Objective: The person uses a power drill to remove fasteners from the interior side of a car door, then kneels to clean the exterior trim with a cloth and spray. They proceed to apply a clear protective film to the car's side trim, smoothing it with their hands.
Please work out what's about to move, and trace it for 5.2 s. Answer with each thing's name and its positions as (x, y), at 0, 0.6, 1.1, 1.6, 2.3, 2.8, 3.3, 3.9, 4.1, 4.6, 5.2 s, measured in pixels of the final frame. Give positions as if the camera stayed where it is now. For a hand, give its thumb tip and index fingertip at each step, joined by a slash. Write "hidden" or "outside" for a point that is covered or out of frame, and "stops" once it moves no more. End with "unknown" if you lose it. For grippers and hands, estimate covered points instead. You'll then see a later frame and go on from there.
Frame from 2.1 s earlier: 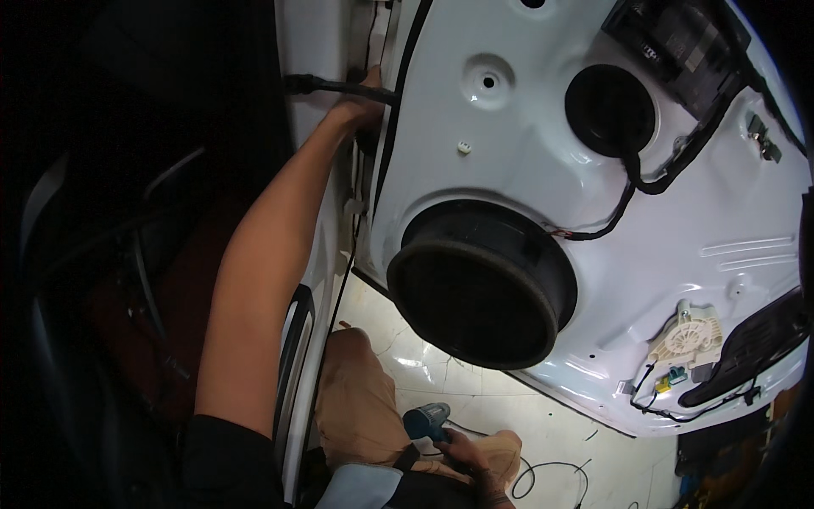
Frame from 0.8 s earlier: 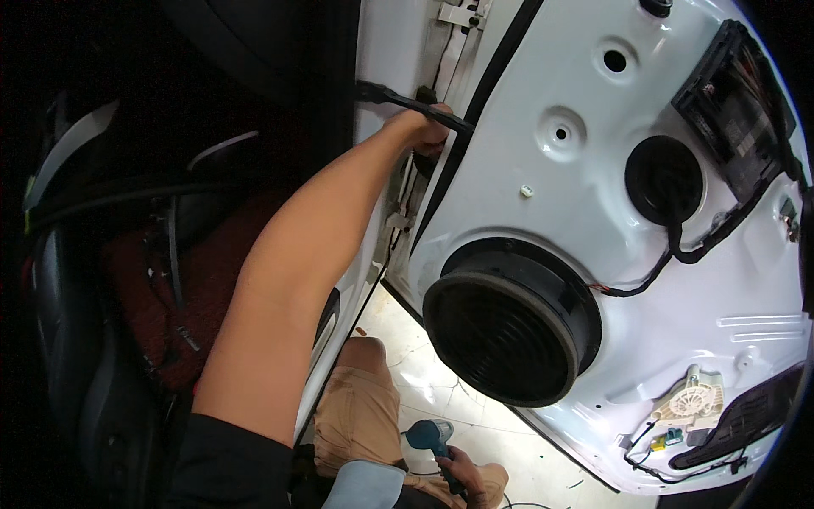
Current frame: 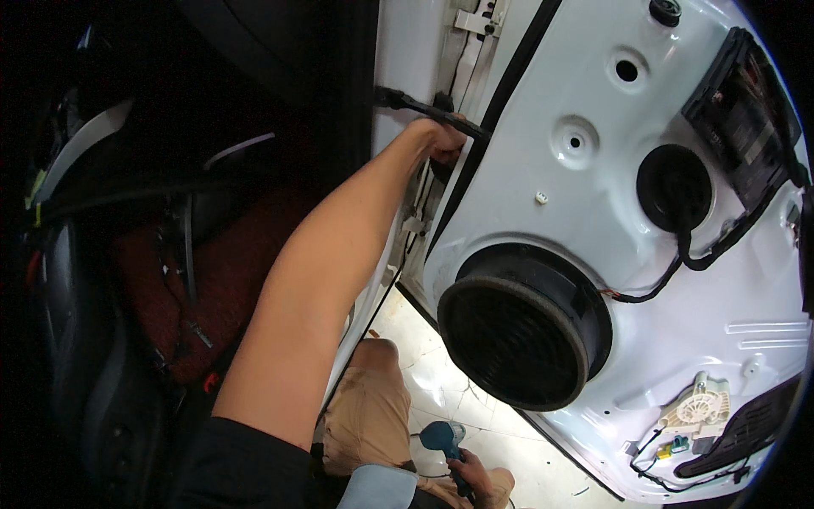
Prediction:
teal heat gun: (441, 436) (450, 437) (440, 445) (433, 444) (435, 440) (439, 436) (447, 438) (455, 413) (422, 390) (390, 301) (363, 275)
left hand: (457, 141)/(465, 147) (439, 198)/(438, 181) (451, 165)/(435, 143) (439, 137)/(433, 151) (448, 160)/(446, 180) (439, 200)/(432, 187) (446, 197)/(443, 193) (401, 237)/(410, 227) (211, 335)/(230, 330) (334, 474)/(369, 471) (356, 499)/(384, 490)
right hand: (447, 461)/(449, 456) (454, 460)/(455, 455) (450, 464)/(448, 459) (439, 468)/(443, 464) (441, 465)/(446, 457) (445, 460)/(448, 454) (451, 464)/(457, 458) (453, 450)/(457, 445) (427, 435)/(432, 406) (395, 355)/(412, 312) (359, 323)/(388, 290)

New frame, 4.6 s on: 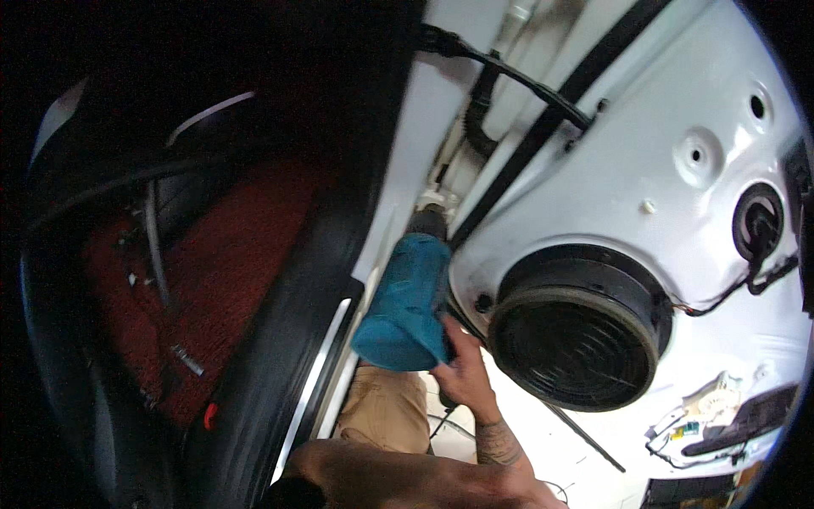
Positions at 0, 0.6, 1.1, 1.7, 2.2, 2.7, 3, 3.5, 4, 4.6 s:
teal heat gun: (408, 295) (377, 268) (386, 253) (387, 310) (386, 317) (393, 302) (403, 315) (488, 435) (456, 415) (444, 418)
left hand: outside outside (375, 432)/(397, 431) (367, 414)/(356, 421) (369, 419)/(352, 425) (370, 419)/(350, 425) (370, 418)/(354, 423) (409, 283)/(417, 286) (421, 230)/(410, 204) (410, 255)/(398, 248)
right hand: (420, 360)/(435, 307) (380, 332)/(408, 284) (388, 319)/(410, 277) (390, 360)/(413, 326) (391, 369)/(414, 334) (398, 365)/(423, 315) (415, 377)/(431, 328) (497, 476)/(498, 448) (466, 440)/(469, 428) (457, 441)/(457, 433)

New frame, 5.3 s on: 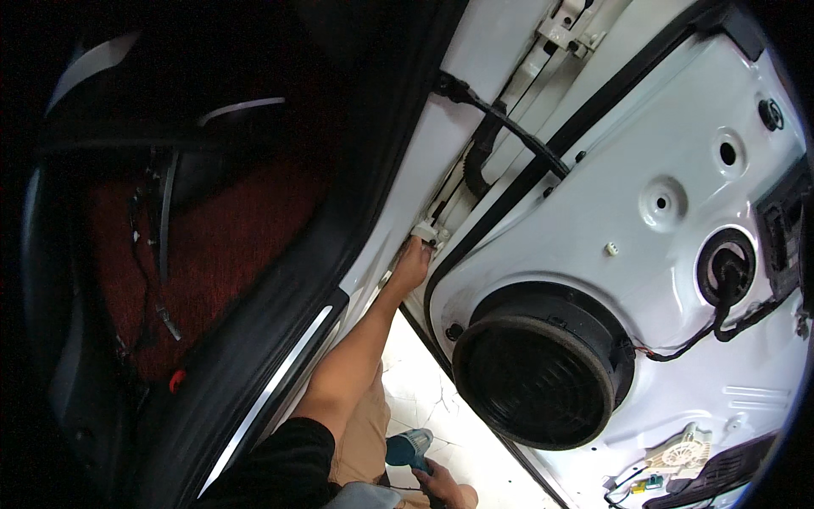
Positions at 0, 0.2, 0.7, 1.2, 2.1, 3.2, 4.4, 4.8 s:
left hand: (428, 249)/(422, 235) (429, 249)/(423, 235) (428, 256)/(421, 242) (418, 252)/(411, 238) (412, 260)/(409, 260) (417, 274)/(413, 253) (412, 272)/(411, 253) (405, 276)/(404, 257)

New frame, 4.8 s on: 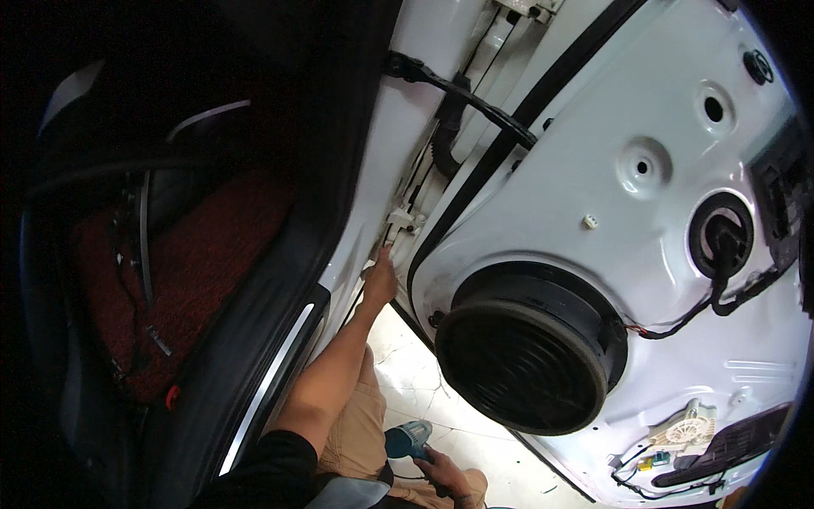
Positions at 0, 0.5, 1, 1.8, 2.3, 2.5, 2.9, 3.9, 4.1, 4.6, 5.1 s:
left hand: (389, 264)/(386, 245) (395, 268)/(396, 246) (398, 263)/(396, 240) (392, 270)/(397, 246) (405, 244)/(394, 226) (411, 238)/(408, 222) (407, 240)/(402, 223) (403, 251)/(399, 227) (402, 255)/(396, 232) (410, 246)/(402, 226) (411, 239)/(410, 229)

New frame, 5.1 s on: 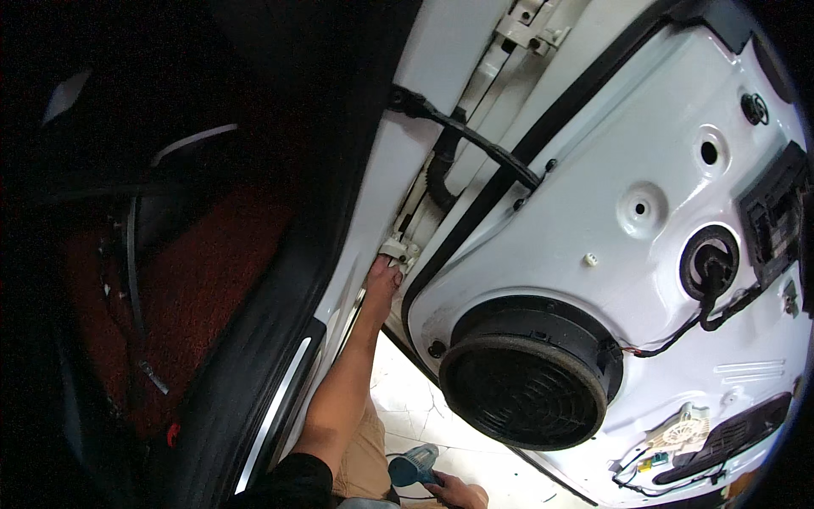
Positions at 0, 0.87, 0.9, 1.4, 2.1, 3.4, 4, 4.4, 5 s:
left hand: (397, 266)/(396, 255) (392, 271)/(391, 249) (389, 271)/(388, 251) (387, 281)/(390, 260) (400, 269)/(401, 235) (392, 281)/(398, 259) (398, 279)/(403, 261) (396, 278)/(401, 260) (386, 278)/(393, 262)

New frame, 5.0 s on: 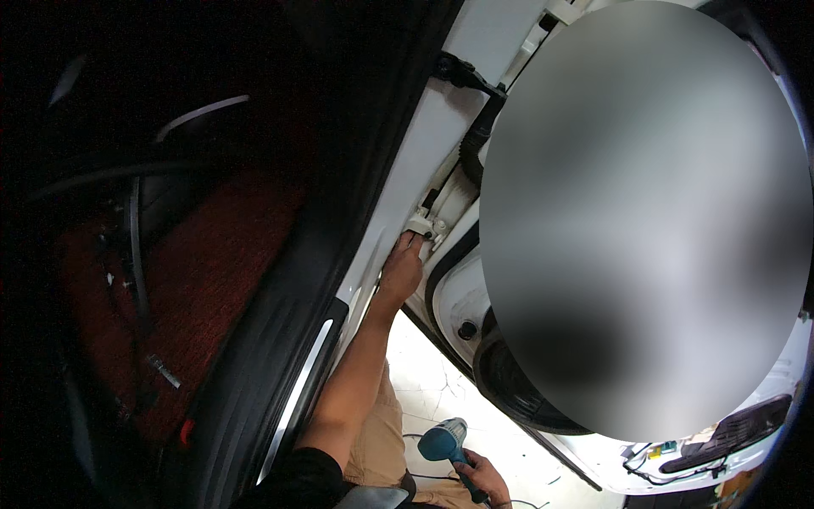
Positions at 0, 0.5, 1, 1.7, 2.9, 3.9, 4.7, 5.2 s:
teal heat gun: (443, 440) (449, 441) (449, 440) (444, 433) (384, 314) (388, 307) stops
left hand: (410, 255)/(417, 239) (448, 202)/(442, 197) (439, 217)/(437, 193) (344, 271)/(347, 253) (312, 360)/(306, 329) (313, 354)/(307, 324) (322, 357)/(313, 327) (322, 359)/(312, 330)
right hand: (454, 465)/(456, 455) (461, 466)/(459, 457) (461, 465)/(464, 452) (454, 478)/(456, 448) (385, 380)/(411, 328) (390, 373)/(415, 326) stops

